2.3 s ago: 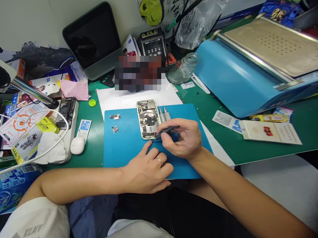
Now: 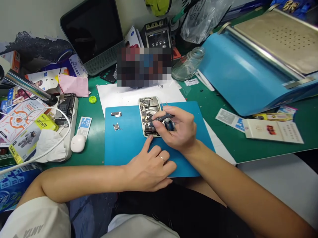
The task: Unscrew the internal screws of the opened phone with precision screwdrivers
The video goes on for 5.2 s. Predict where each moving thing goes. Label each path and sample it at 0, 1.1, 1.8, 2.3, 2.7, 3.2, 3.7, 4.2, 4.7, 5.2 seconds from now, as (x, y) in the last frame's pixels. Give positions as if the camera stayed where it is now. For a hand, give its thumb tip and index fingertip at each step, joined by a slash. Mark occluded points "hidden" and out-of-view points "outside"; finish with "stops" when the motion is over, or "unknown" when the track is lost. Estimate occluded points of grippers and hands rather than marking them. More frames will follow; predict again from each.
dark gray precision screwdriver: (160, 119) (156, 124) (155, 123) (154, 124) (154, 123) (152, 124) (154, 124) (154, 123) (156, 122) (153, 123)
right hand: (153, 123)/(164, 110) (152, 127)/(160, 115) (150, 126)/(154, 114) (149, 127)/(153, 119) (150, 124)/(153, 117) (147, 127)/(150, 122) (151, 126)/(153, 117) (151, 126)/(155, 116) (153, 124)/(156, 115) (153, 126)/(152, 116)

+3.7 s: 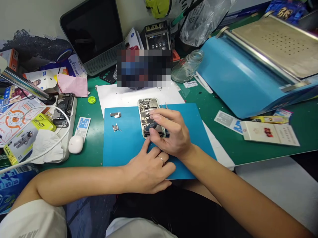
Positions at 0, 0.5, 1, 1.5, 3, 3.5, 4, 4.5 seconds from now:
dark gray precision screwdriver: (153, 125) (153, 124) (155, 123) (152, 123) (165, 120) (179, 126) (180, 127) (176, 128)
left hand: (170, 181)/(165, 168) (170, 181)/(165, 168) (171, 181)/(166, 168) (171, 180)/(166, 169) (171, 181)/(166, 169) (174, 183)/(166, 176) stops
right hand: (150, 127)/(153, 117) (149, 127)/(154, 117) (152, 125)/(155, 116) (152, 127)/(151, 117) (157, 123)/(169, 106) (167, 131)/(185, 111) (166, 132)/(185, 115) (164, 132)/(176, 116)

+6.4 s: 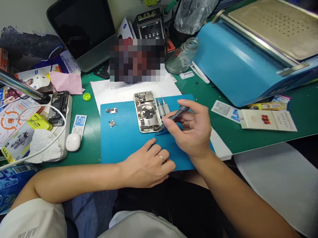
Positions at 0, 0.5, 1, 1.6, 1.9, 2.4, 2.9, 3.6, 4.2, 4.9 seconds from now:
left hand: (168, 173)/(165, 166) (169, 173)/(165, 165) (168, 173)/(165, 165) (169, 174)/(169, 167) (168, 175)/(171, 165) (169, 174)/(171, 164) (169, 173)/(172, 164) (170, 173)/(171, 164) (170, 172)/(173, 166) (169, 173)/(173, 167)
right hand: (164, 121)/(177, 101) (162, 123)/(172, 104) (164, 121)/(175, 104) (167, 121)/(177, 103) (167, 121)/(178, 102) (164, 123)/(176, 106) (163, 124)/(176, 109) (161, 127)/(170, 111) (165, 123)/(176, 107) (164, 125)/(172, 112)

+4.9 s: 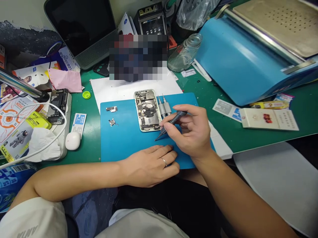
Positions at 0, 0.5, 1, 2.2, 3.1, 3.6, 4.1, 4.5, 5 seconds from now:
dark gray precision screwdriver: (173, 121) (175, 128) (172, 138) (193, 124) (203, 128) (183, 116) (179, 110) (178, 105) (178, 105)
silver precision screwdriver: (167, 108) (167, 108) (167, 108) (167, 108) (167, 108) (167, 108) (167, 108) (167, 110) (202, 121)
left hand: (169, 172)/(173, 166) (146, 144)/(138, 134) (134, 138)/(133, 135) (132, 136)/(129, 126) (146, 158)/(146, 144) (150, 186)/(156, 148) (150, 184)/(156, 147) stops
right hand: (165, 124)/(173, 110) (156, 130)/(170, 118) (151, 133)/(162, 124) (174, 116)/(194, 110) (173, 124)/(197, 107) (176, 112)/(165, 106) (168, 124)/(163, 109) (172, 124)/(162, 117) (206, 119)/(194, 114)

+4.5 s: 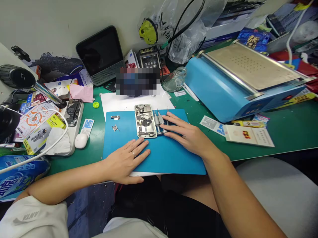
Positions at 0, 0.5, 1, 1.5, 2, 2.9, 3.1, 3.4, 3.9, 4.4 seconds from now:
silver precision screwdriver: (161, 120) (183, 129) (174, 126) (174, 128) (174, 127) (163, 124) (153, 128) (156, 128) (152, 128) (148, 128)
right hand: (166, 133)/(158, 126) (188, 129)/(180, 124) (167, 132)/(176, 114) (163, 133)/(180, 115) (164, 133)/(174, 116) (154, 130)/(161, 116) (147, 131)/(152, 119) (149, 131)/(157, 119) (147, 130)/(153, 118) (145, 132)/(149, 120)

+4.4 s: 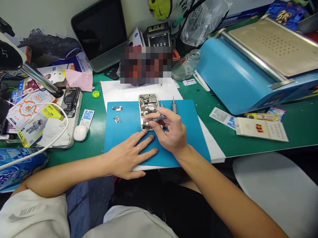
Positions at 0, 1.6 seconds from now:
right hand: (149, 124)/(156, 110) (152, 120)/(154, 103)

